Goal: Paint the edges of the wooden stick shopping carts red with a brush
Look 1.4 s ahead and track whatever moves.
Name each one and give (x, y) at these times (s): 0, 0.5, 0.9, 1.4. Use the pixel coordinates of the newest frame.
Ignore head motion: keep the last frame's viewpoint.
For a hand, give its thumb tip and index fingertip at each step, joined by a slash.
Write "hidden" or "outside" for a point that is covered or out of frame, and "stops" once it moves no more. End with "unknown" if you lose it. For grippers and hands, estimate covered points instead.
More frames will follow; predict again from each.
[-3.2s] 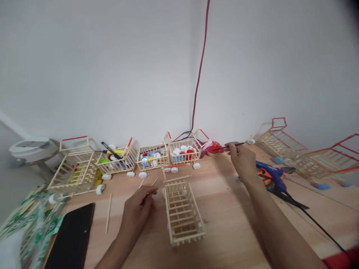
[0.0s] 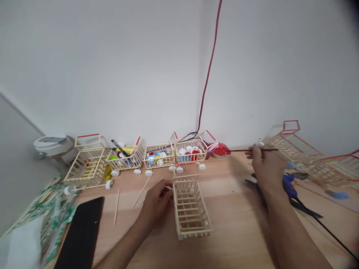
thin dark paintbrush: (252, 150) (267, 148) (247, 155) (234, 161)
right hand: (253, 147)/(250, 150) (277, 144)/(264, 145) (261, 148)/(251, 153) (242, 156)/(231, 160)

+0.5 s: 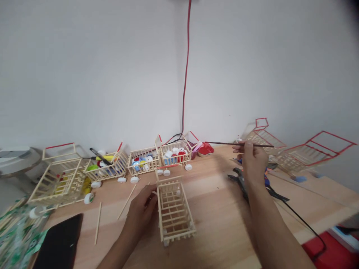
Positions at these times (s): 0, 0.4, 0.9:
thin dark paintbrush: (240, 144) (222, 153) (210, 161)
left hand: (155, 197)/(162, 190) (154, 198)/(162, 193) (152, 199)/(159, 197)
right hand: (247, 140)/(238, 142) (233, 145)/(226, 151) (216, 155)/(208, 160)

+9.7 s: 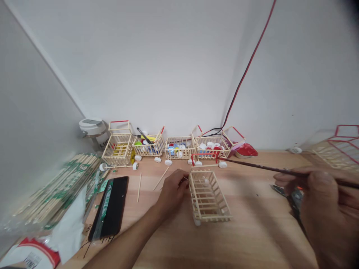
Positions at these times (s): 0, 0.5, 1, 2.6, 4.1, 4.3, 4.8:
thin dark paintbrush: (289, 173) (277, 177) (263, 182) hidden (294, 138) (269, 143) (270, 143)

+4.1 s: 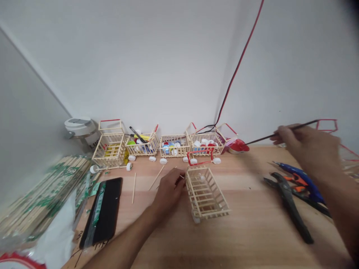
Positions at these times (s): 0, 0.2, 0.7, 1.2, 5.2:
thin dark paintbrush: (282, 133) (260, 139) (260, 138) (258, 136) hidden
right hand: (282, 130)/(275, 138) (260, 135)/(258, 140) (255, 135)/(256, 138) (259, 136)/(257, 138) unknown

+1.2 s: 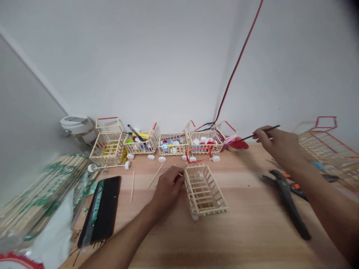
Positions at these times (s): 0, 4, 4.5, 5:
thin dark paintbrush: (257, 134) hidden (247, 175) (244, 165)

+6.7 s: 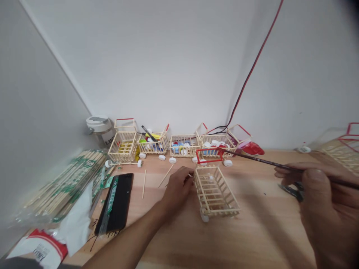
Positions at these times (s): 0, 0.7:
thin dark paintbrush: (292, 169) (304, 180)
right hand: (309, 173)/(289, 174) (317, 181)/(299, 179)

